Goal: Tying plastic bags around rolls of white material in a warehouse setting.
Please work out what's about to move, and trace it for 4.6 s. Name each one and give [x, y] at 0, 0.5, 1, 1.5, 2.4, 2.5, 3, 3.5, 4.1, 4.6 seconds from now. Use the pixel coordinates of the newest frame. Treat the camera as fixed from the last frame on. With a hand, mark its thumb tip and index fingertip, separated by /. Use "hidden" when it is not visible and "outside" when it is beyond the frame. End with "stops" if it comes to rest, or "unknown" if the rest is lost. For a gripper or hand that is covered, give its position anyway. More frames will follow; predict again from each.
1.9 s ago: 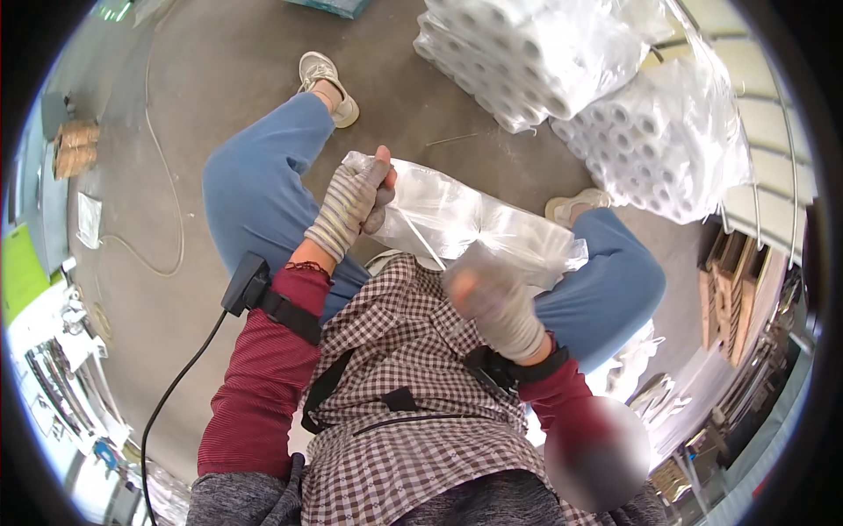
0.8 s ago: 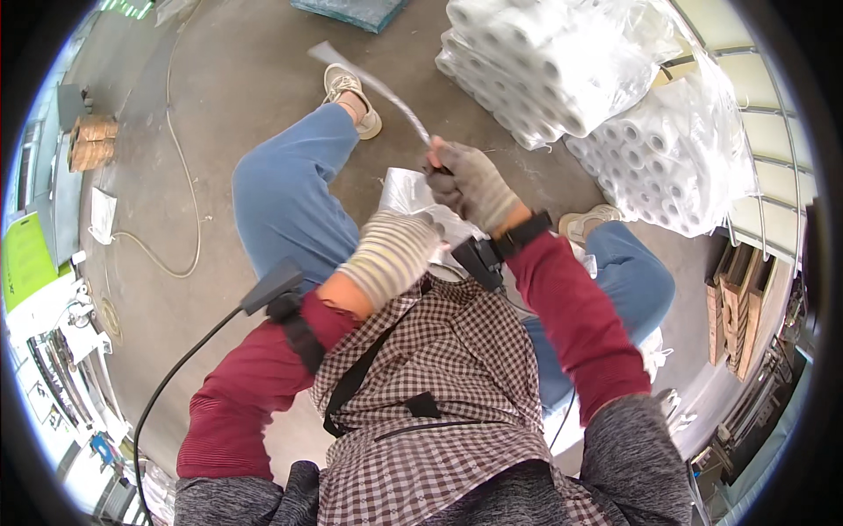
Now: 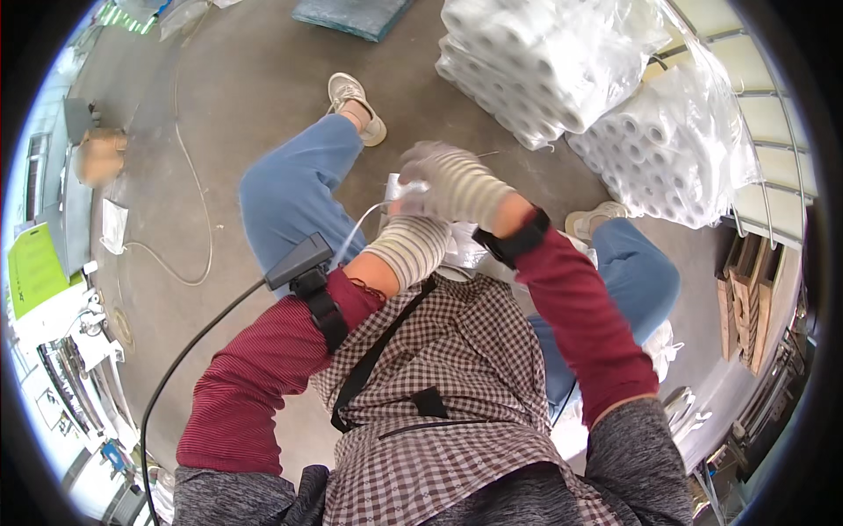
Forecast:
clear plastic bag of white rolls: [464, 242] [489, 235] [464, 243] [491, 229] [495, 238] [498, 238] [498, 238] [491, 237] [494, 225] [492, 223]
white plastic tie strip: [369, 214] [336, 270] [348, 148] [499, 177] [481, 180] [496, 195] [501, 191] [386, 266] [417, 190] [415, 201]
left hand: [443, 242]/[438, 225] [416, 174]/[419, 191] [446, 240]/[439, 224] [407, 185]/[418, 198] [429, 207]/[426, 206] [431, 214]/[427, 209] [427, 218]/[427, 209] [419, 232]/[434, 213] [412, 193]/[413, 177] [413, 202]/[417, 192]
right hand: [401, 193]/[403, 181] [391, 286]/[392, 276] [400, 200]/[406, 180] [486, 214]/[475, 235] [452, 243]/[444, 231] [452, 242]/[442, 229] [447, 235]/[445, 218] [377, 308]/[380, 301] [426, 211]/[435, 201] [426, 212]/[433, 202]

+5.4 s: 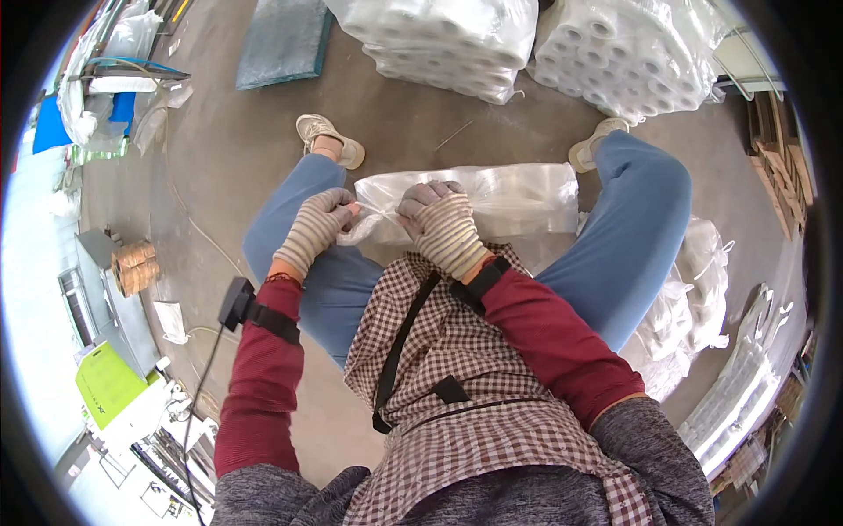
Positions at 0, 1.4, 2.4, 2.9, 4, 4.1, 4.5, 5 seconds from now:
clear plastic bag of white rolls: [470, 201] [512, 167] [714, 204] [713, 192] stops
long metal needle: [454, 134] [454, 134] [454, 134] [452, 138] [518, 103] [523, 114] [490, 105] hidden
left hand: [353, 204]/[355, 207] [398, 161]/[398, 198] [688, 177]/[687, 160] [442, 157]/[439, 150] [501, 83]/[499, 79] [501, 91]/[500, 87] [462, 89]/[472, 70] outside
right hand: [403, 221]/[405, 212] [606, 121]/[592, 140] [760, 266]/[752, 270] [688, 375]/[677, 369] [642, 236]/[636, 239] [641, 222]/[638, 222] [494, 150]/[486, 147] outside

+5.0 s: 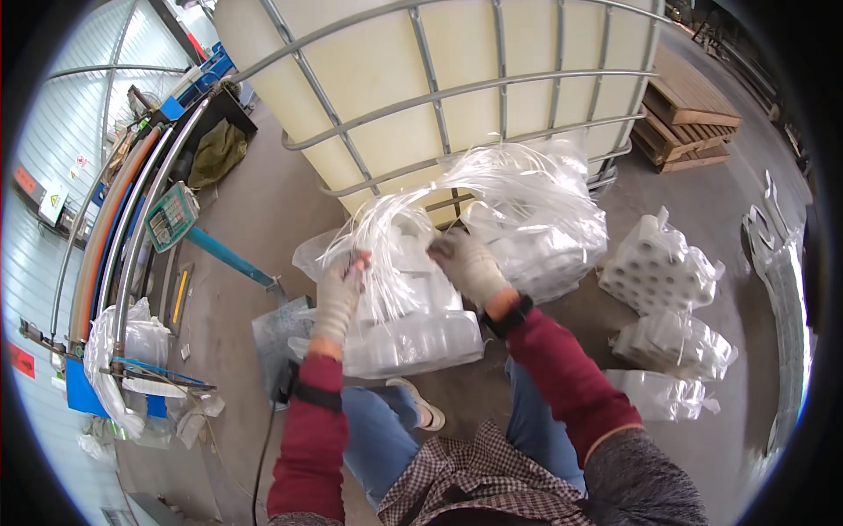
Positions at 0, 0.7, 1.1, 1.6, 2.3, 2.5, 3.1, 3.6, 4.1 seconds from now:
white plastic tie strip: hidden [431, 206] [728, 273] [503, 393] [503, 467] [453, 434] [482, 436] [494, 450] [484, 454]
bundle of white plastic strips: [421, 192] [435, 205] [327, 213] [328, 256] stops
left hand: [362, 263]/[367, 260] [428, 208]/[424, 198] [325, 220]/[316, 220] [498, 366]/[503, 361] [487, 445]/[500, 442] [497, 450]/[507, 453] [458, 465]/[457, 450] [468, 461]/[479, 451] [472, 463]/[487, 456]
right hand: [431, 255]/[431, 252] [430, 240]/[432, 235] [715, 305]/[712, 324] [533, 412]/[535, 411] [536, 480]/[537, 478] [538, 465]/[548, 448] [490, 446]/[483, 449] [503, 460]/[506, 454] [494, 463]/[502, 459]

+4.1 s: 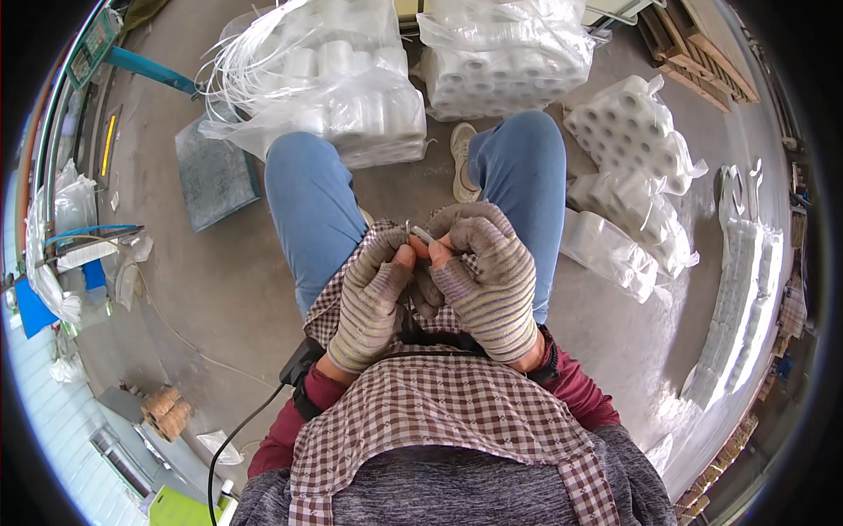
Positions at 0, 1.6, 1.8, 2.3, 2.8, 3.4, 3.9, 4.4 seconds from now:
white plastic tie strip: [423, 235] [476, 216] [594, 269] [607, 267] [622, 266] [640, 264] [597, 212] hidden
long metal needle: [408, 230] [526, 279] [618, 310] [636, 283] [654, 250] [672, 209] [628, 90] [590, 31]
white bucket: hidden hidden hidden [442, 273] [481, 243] [489, 240] [497, 237] [506, 234]
left hand: [403, 250]/[425, 245] [425, 205]/[426, 208] [340, 180]/[342, 173] [356, 311]/[360, 317] [394, 294]/[391, 296] [644, 269]/[669, 237] [579, 229]/[574, 231] [410, 74]/[408, 61]
right hand: [436, 253]/[448, 247] [543, 252]/[538, 234] [634, 295]/[627, 289] [491, 356]/[492, 361] [568, 326]/[567, 333] [671, 254]/[672, 249] [613, 166]/[608, 165] [581, 39]/[593, 31]

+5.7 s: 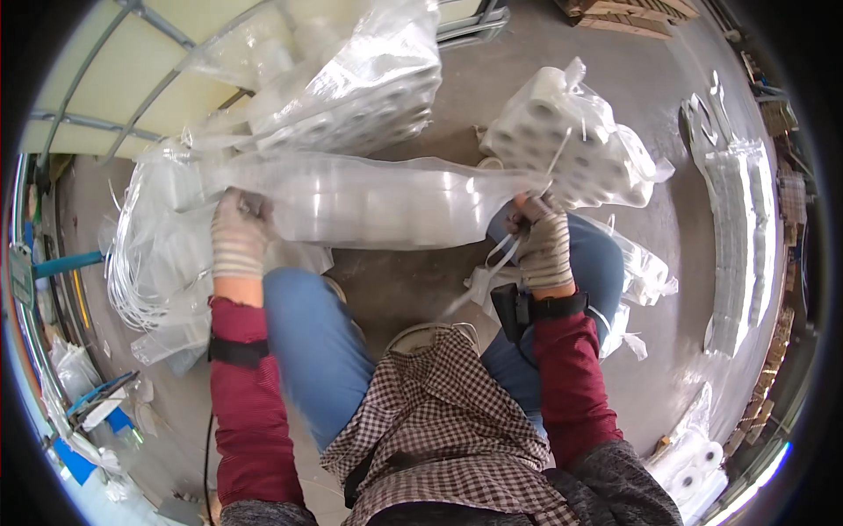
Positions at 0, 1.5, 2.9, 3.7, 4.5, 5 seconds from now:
clear plastic bag of white rolls: [382, 201] [419, 207] [355, 199] [372, 195] [361, 196] [367, 192]
white plastic tie strip: [485, 279] [486, 279] [468, 350] [465, 230] [458, 296] [434, 354]
long metal needle: [558, 155] [479, 152] [483, 168] [534, 213] [511, 188] [464, 253]
left hand: [257, 193]/[258, 193] [442, 175]/[455, 154] [473, 218]/[470, 189] [477, 196]/[471, 197] [465, 215]/[469, 192] [471, 198]/[462, 192]
right hand: [525, 189]/[522, 183] [489, 188]/[491, 193] [489, 211]/[496, 223] [501, 202]/[492, 205] [484, 217]/[478, 232] [473, 277]/[457, 292]

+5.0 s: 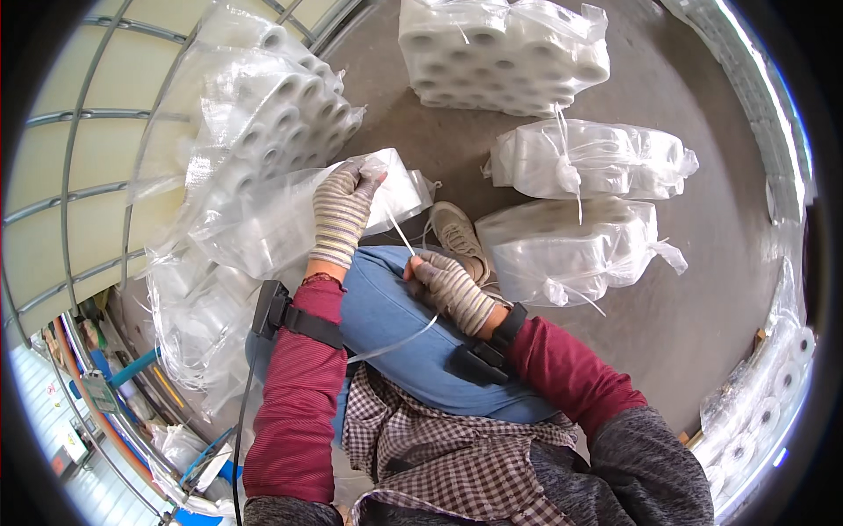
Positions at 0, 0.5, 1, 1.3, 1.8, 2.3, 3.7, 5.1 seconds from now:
white plastic tie strip: [402, 342] [379, 286] [352, 328] [378, 133] [440, 163] [431, 135] [435, 154] [405, 140]
long metal needle: [398, 230] [389, 236] [349, 160] [384, 95] hidden hidden [422, 137] [424, 141]
left hand: [380, 174]/[373, 171] [385, 188]/[378, 188] [387, 192]/[380, 186] [387, 192]/[378, 185] [386, 179]/[379, 173] [392, 174]/[387, 166] [392, 186]/[387, 164] [402, 161]/[395, 161]
right hand: [416, 251]/[410, 272] [389, 243]/[386, 243] [391, 160]/[402, 151] [369, 116]/[364, 121] [471, 124]/[465, 118] [546, 169]/[544, 153] [408, 174]/[406, 167] [408, 183]/[399, 173]

